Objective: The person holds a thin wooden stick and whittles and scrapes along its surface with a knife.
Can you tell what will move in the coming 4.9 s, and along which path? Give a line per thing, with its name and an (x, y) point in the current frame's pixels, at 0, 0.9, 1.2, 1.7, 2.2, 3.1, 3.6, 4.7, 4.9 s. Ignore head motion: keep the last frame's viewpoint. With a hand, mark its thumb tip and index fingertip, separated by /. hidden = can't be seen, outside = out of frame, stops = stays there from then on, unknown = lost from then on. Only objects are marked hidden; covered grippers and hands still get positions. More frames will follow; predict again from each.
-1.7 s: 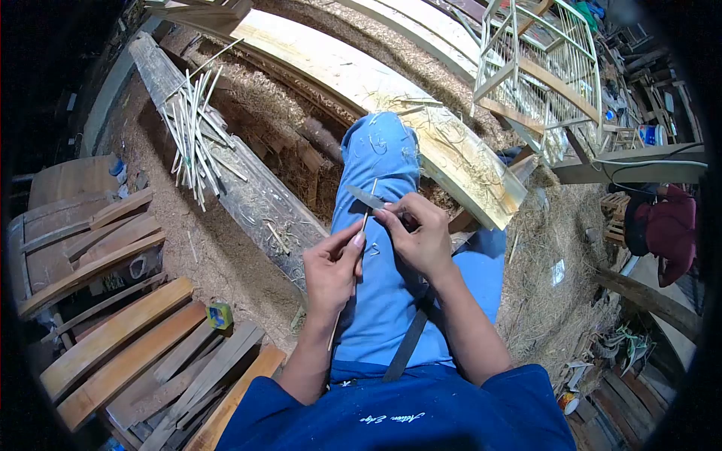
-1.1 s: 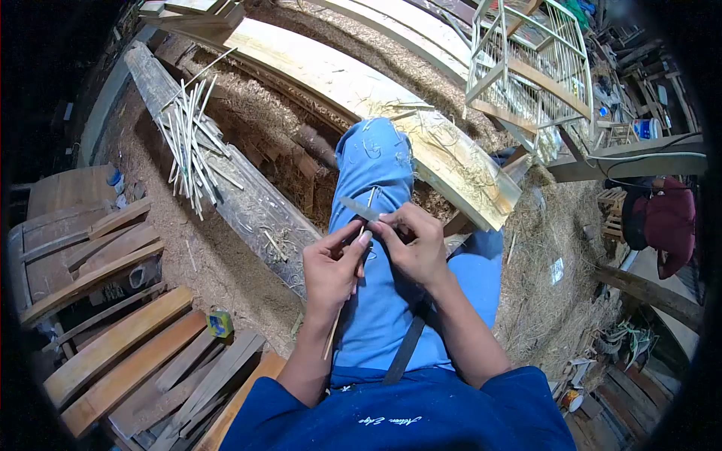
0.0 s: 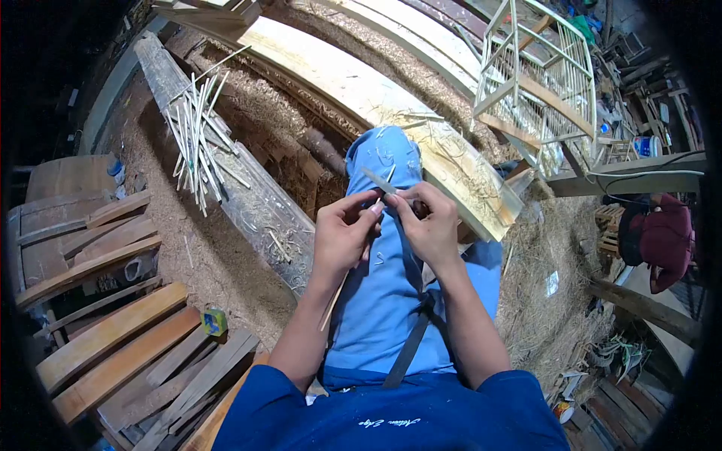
thin wooden stick: (358, 245) (355, 245) (356, 245) (362, 233) (360, 247) (353, 268) (357, 244) (360, 247) (359, 257)
knife with dark handle: (396, 194) (409, 193) (446, 194) (404, 194) (389, 196) (393, 190) (393, 190) (400, 192) (399, 200)
left hand: (379, 207)/(379, 197) (372, 202)/(374, 192) (371, 202)/(373, 192) (379, 187)/(382, 183) (370, 206)/(375, 201) (370, 228)/(374, 223) (374, 205)/(374, 198) (374, 205)/(377, 197) (381, 219)/(382, 202)
right hand: (394, 201)/(404, 201) (410, 203)/(410, 177) (449, 191)/(434, 181) (413, 212)/(403, 183) (408, 224)/(393, 191) (409, 214)/(398, 184) (407, 212)/(397, 184) (411, 212)/(403, 187) (408, 220)/(400, 192)

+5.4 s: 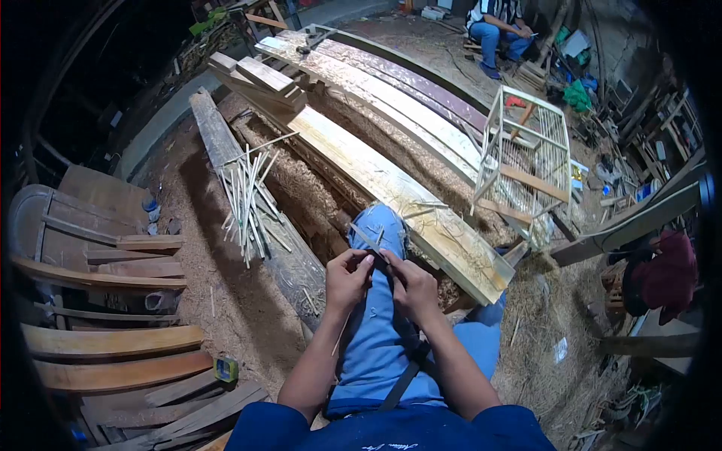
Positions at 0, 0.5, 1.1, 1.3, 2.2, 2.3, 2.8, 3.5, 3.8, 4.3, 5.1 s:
thin wooden stick: (358, 290) (356, 297) (367, 287) (375, 295) (382, 294) (381, 292) (379, 280) (371, 287) (373, 292) (377, 296) (383, 303)
knife with dark handle: (382, 255) (387, 251) (391, 253) (408, 244) (419, 261) (431, 244) (435, 231) (419, 239) (416, 252) (440, 248) (419, 273)
left hand: (372, 256)/(372, 256) (368, 262)/(369, 261) (378, 255)/(378, 253) (392, 261)/(391, 260) (397, 267)/(398, 267) (397, 261)/(400, 263) (396, 258)/(396, 256) (383, 267)/(384, 266) (383, 274)/(384, 272) (388, 278)/(389, 276) (401, 283)/(399, 281)
right hand: (396, 274)/(386, 252) (397, 271)/(388, 249) (404, 275)/(394, 251) (418, 266)/(411, 241) (437, 281)/(420, 256) (440, 269)/(427, 244) (446, 246)/(434, 227) (438, 254)/(420, 237) (435, 273)/(420, 247) (450, 266)/(440, 241) (430, 293)/(423, 268)

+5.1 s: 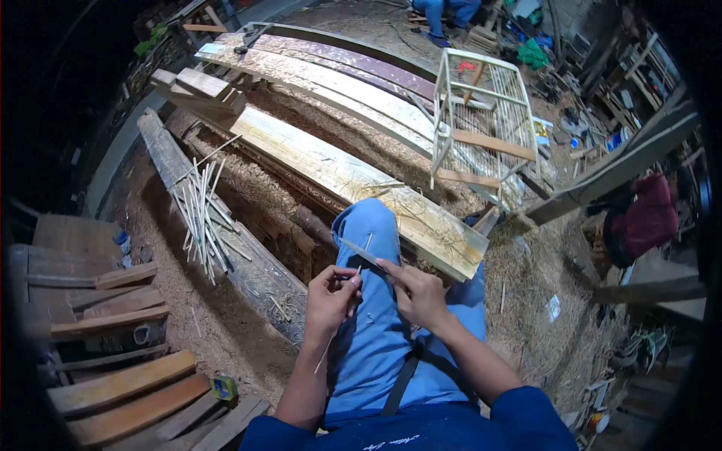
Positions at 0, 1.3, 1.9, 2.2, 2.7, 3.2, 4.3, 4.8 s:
thin wooden stick: (344, 302) (349, 292) (348, 309) (349, 295) (343, 324) (345, 300) (341, 322) (345, 300)
left hand: (360, 278)/(358, 275) (359, 266)/(362, 268) (356, 282)/(353, 276) (358, 266)/(360, 265) (351, 294)/(354, 288) (353, 274)/(357, 270) (349, 288)/(354, 284) (359, 274)/(356, 269)

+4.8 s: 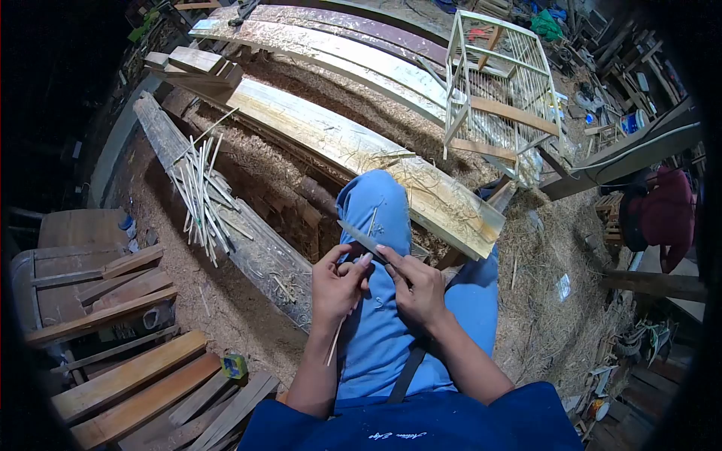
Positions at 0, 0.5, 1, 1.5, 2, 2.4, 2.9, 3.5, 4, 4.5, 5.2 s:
thin wooden stick: (351, 285) (347, 311) (349, 298) (354, 276) (352, 277) (351, 281) (350, 289) (346, 304) (351, 277) (347, 306) (347, 309)
knife with dark handle: (379, 250) (382, 243) (414, 240) (402, 237) (395, 236) stops
left hand: (366, 257)/(363, 250) (359, 282)/(360, 271) (362, 269)/(365, 261) (369, 243)/(367, 235) (367, 242)/(366, 237) (364, 250)/(365, 240) (363, 256)/(365, 247) (357, 271)/(361, 259) (366, 245)/(369, 243) (364, 269)/(364, 261) (361, 277)/(365, 269)
right hand: (392, 270)/(382, 245) (394, 264)/(385, 238) (412, 251)/(412, 225) (403, 249)/(420, 247) (392, 244)/(410, 245) (389, 244)/(408, 248) (385, 247)/(405, 252) (385, 244)/(404, 251) (383, 249)/(404, 255) (383, 245)/(403, 253) (386, 241)/(406, 252)

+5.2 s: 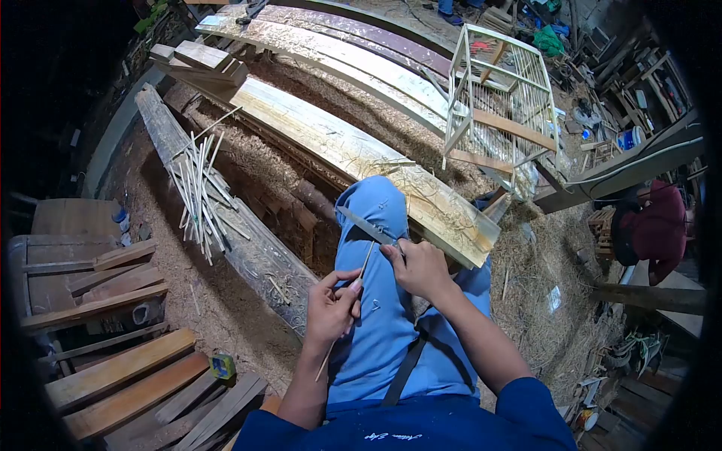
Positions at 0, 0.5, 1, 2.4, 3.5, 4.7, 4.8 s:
thin wooden stick: (345, 311) (351, 283) (349, 310) (349, 294) (347, 312) (350, 292) (348, 290)
left hand: (360, 280)/(364, 272) (366, 253)/(369, 250) (361, 274)/(365, 266) (363, 268)/(364, 255) (362, 280)/(364, 267) (367, 260)/(365, 249) (363, 259)/(362, 248)

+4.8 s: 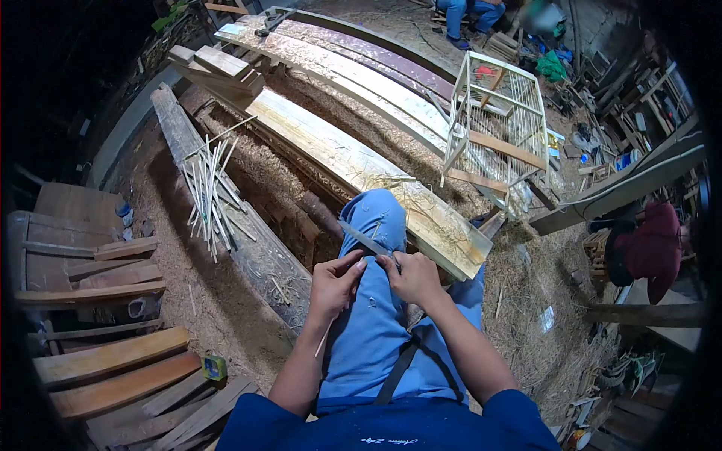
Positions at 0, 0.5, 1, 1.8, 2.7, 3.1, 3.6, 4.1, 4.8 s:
thin wooden stick: (347, 289) (346, 300) (344, 318) (344, 309) (351, 285) (345, 310) (346, 298) (349, 293) hidden
knife with dark handle: (388, 255) (389, 256) (391, 252) (389, 255) (386, 244) (393, 239) (389, 247) (386, 251) (387, 255)
left hand: (363, 260)/(363, 251) (361, 275)/(363, 262) (359, 290)/(364, 278) (363, 282)/(366, 269) (368, 256)/(371, 246) (363, 280)/(367, 270) (363, 269)/(366, 258) (365, 261)/(369, 253) unknown
right hand: (380, 260)/(395, 270) (379, 263)/(396, 270) (385, 258)/(399, 265) (382, 261)/(398, 271) (378, 249)/(395, 256) (385, 241)/(404, 253) (380, 251)/(399, 260) (380, 255)/(398, 264) (382, 257)/(398, 265)

